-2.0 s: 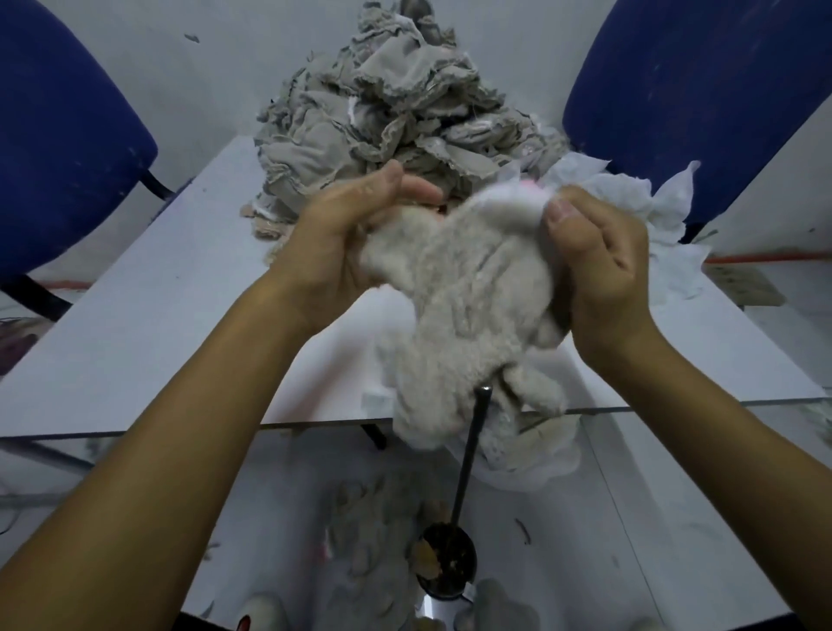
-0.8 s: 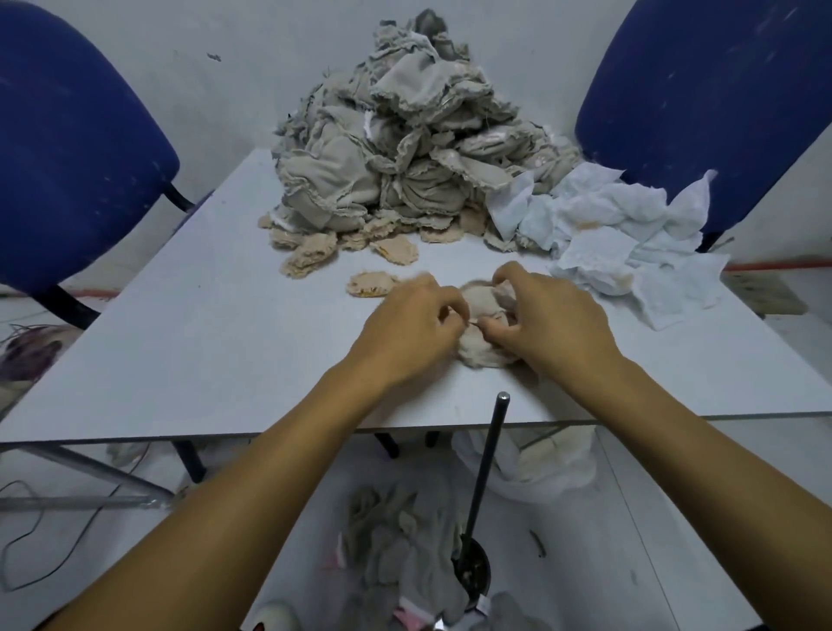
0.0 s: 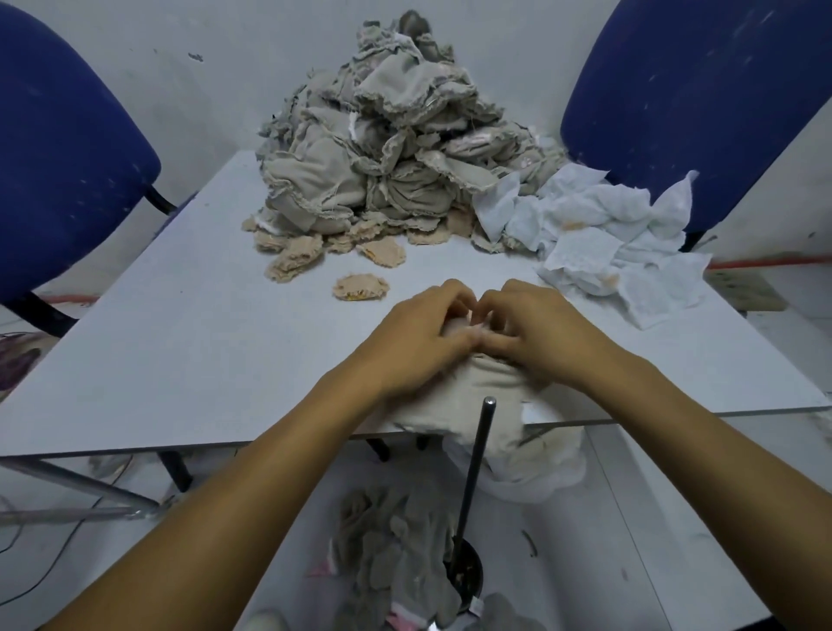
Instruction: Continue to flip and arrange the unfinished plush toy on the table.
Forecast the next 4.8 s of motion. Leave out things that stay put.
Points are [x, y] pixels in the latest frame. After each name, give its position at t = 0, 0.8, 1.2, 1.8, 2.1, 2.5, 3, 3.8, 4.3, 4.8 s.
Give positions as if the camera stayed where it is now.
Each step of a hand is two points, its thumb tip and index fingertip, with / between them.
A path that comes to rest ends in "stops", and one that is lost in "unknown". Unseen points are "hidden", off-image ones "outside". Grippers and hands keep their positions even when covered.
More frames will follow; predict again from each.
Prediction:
beige plush toy skin with pink hat: [468, 384] [463, 364] [475, 369] [493, 399] [483, 436] [485, 365] [484, 424] [485, 373] [487, 417] [508, 340]
left hand: [480, 330]/[481, 308] [465, 342]/[462, 343] [470, 392]/[455, 383] [473, 391]/[450, 405] [463, 455]/[449, 448] [452, 365]/[441, 357] [445, 436]/[440, 437] [447, 375]/[433, 378] [451, 419]/[444, 421] [480, 372]/[468, 351]
right hand: [469, 336]/[470, 318] [462, 347]/[465, 342] [482, 364]/[474, 359] [495, 419]/[512, 406] [481, 457]/[499, 443] [501, 367]/[510, 342] [493, 427]/[518, 439] [500, 382]/[499, 363] [490, 427]/[511, 431] [522, 347]/[514, 341]

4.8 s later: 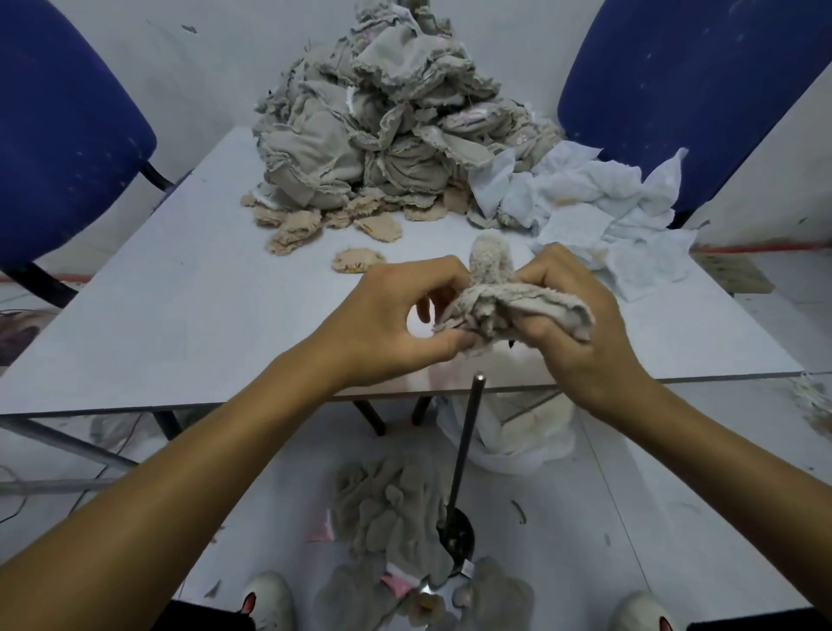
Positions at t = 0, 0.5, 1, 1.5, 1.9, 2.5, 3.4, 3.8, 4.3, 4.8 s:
beige plush toy skin with pink hat: [499, 299] [517, 328] [509, 365] [487, 397] [502, 310] [440, 317] [461, 321] [460, 316] [458, 316] [463, 321]
left hand: [473, 332]/[462, 312] [458, 326]/[457, 323] [465, 355]/[468, 359] [447, 406]/[455, 398] [474, 330]/[458, 313] [418, 292]/[405, 295] [443, 305]/[440, 301] [451, 289]/[445, 299] [468, 303]/[452, 293] [465, 314]/[450, 317]
right hand: [512, 307]/[505, 303] [521, 322]/[526, 316] [490, 360]/[511, 356] [464, 419]/[466, 393] [492, 326]/[511, 312] [455, 284]/[433, 308] [491, 303]/[453, 310] [459, 303]/[449, 302] [456, 298]/[445, 304] [469, 312]/[481, 325]

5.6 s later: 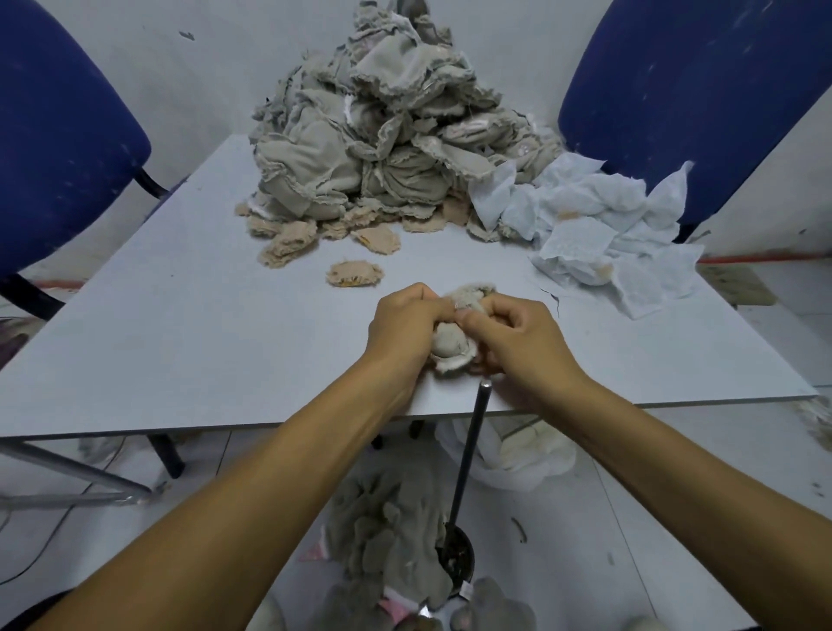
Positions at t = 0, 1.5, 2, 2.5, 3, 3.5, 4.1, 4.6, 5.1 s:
beige plush toy skin with pink hat: [456, 332] [464, 321] [472, 319] [453, 321] [449, 323] [451, 325] [444, 320] [444, 310] [464, 316]
left hand: [451, 312]/[444, 320] [468, 341]/[457, 332] [465, 332]/[461, 324] [434, 330]/[434, 332] [441, 325]/[432, 329] [442, 326]/[435, 335] [424, 320]/[421, 335] [439, 324]/[423, 333] [445, 336]/[438, 312]
right hand: [458, 313]/[473, 341] [466, 312]/[475, 334] [474, 307]/[469, 326] [440, 333]/[457, 344] [441, 336]/[453, 343] [447, 326]/[464, 347] [445, 347]/[449, 347] [438, 320]/[450, 337] [478, 314]/[492, 324]

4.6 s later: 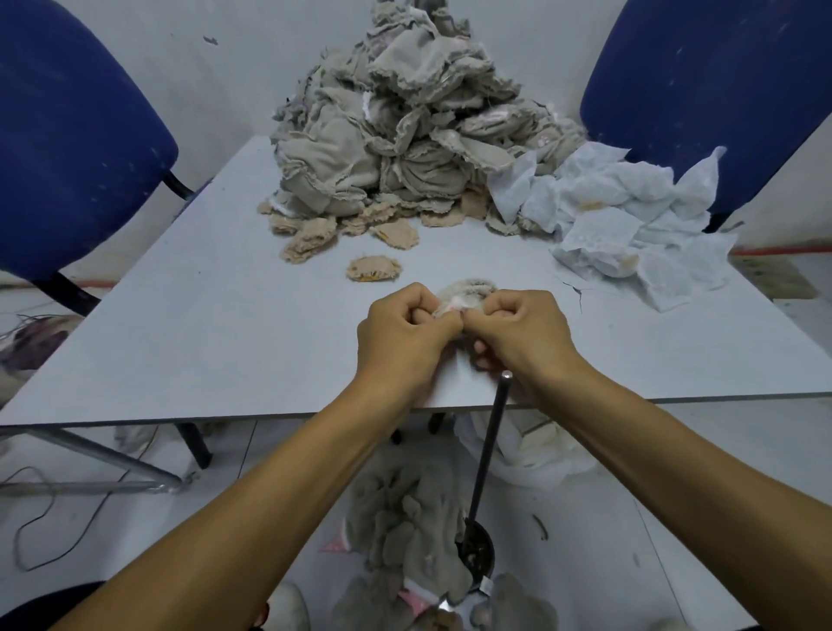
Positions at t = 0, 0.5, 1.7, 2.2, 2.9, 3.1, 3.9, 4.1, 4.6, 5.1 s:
beige plush toy skin with pink hat: [463, 303] [483, 309] [453, 304] [445, 312] [448, 363] [483, 346] [498, 310] [503, 348] [492, 407] [504, 401]
left hand: [458, 317]/[442, 325] [465, 329]/[457, 304] [436, 300]/[441, 267] [375, 302]/[369, 242] [451, 293]/[462, 279] [444, 287]/[447, 266] [475, 311]/[469, 311] [484, 359]/[471, 366] [514, 402]/[510, 366] [502, 413]/[479, 392]
right hand: [457, 313]/[470, 330] [498, 307]/[512, 316] [487, 292]/[479, 287] [551, 274]/[551, 249] [480, 298]/[468, 281] [470, 303]/[490, 280] [529, 308]/[526, 300] [518, 351]/[521, 347] [540, 377]/[535, 358] [503, 426]/[515, 339]

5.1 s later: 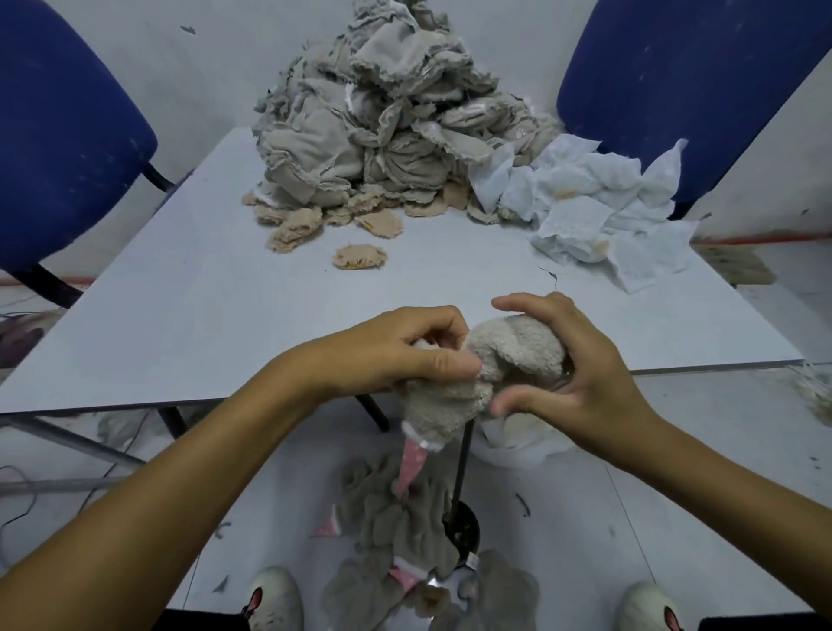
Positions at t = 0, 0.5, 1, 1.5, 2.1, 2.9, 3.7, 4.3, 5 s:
beige plush toy skin with pink hat: [484, 371] [474, 402] [477, 387] [478, 395] [467, 379] [472, 382] [459, 350] [462, 380] [475, 304]
left hand: [481, 380]/[461, 365] [481, 408]/[482, 392] [461, 397]/[469, 367] [472, 422]/[496, 354] [456, 402]/[457, 372] [473, 377]/[478, 347] [455, 369]/[473, 314] [475, 402]/[453, 377] [425, 287]/[453, 269]
right hand: [483, 393]/[493, 314] [488, 399]/[486, 381] [468, 360]/[480, 314] [494, 387]/[500, 330] [461, 398]/[469, 325] [470, 394]/[485, 364] [493, 375]/[496, 309] [478, 389]/[482, 370] [540, 264]/[523, 244]

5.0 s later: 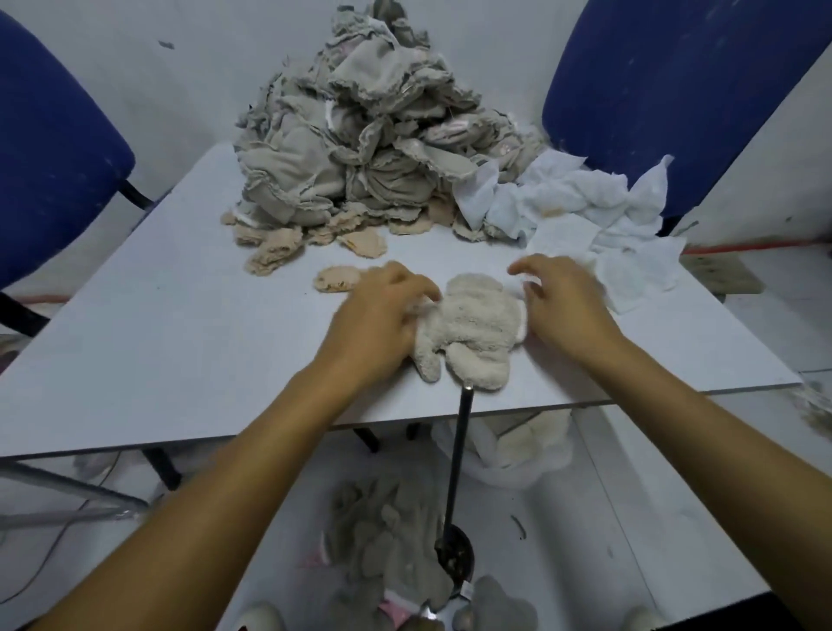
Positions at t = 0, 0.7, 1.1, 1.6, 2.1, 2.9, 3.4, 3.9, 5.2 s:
beige plush toy skin with pink hat: [462, 329] [476, 353] [454, 363] [424, 353] [415, 355] [413, 359] [419, 363] [429, 363] [445, 347]
thin white sheet: [562, 242] [521, 257] [481, 288] [448, 312] [445, 323] [443, 331] [437, 346] [430, 360] hidden
left hand: [408, 314]/[437, 294] [480, 334]/[477, 314] [455, 311]/[455, 310] [417, 317]/[430, 300] [405, 313]/[418, 300] [422, 309]/[424, 300] [434, 310]/[436, 304] [439, 343]/[457, 277] [435, 305]/[453, 284]
right hand: [527, 286]/[510, 265] [532, 233]/[535, 243] [463, 293]/[482, 265] [445, 336]/[437, 317] [437, 353]/[435, 309] [432, 339]/[430, 311] [432, 332]/[430, 338] [441, 336]/[440, 282] [453, 327]/[439, 288]

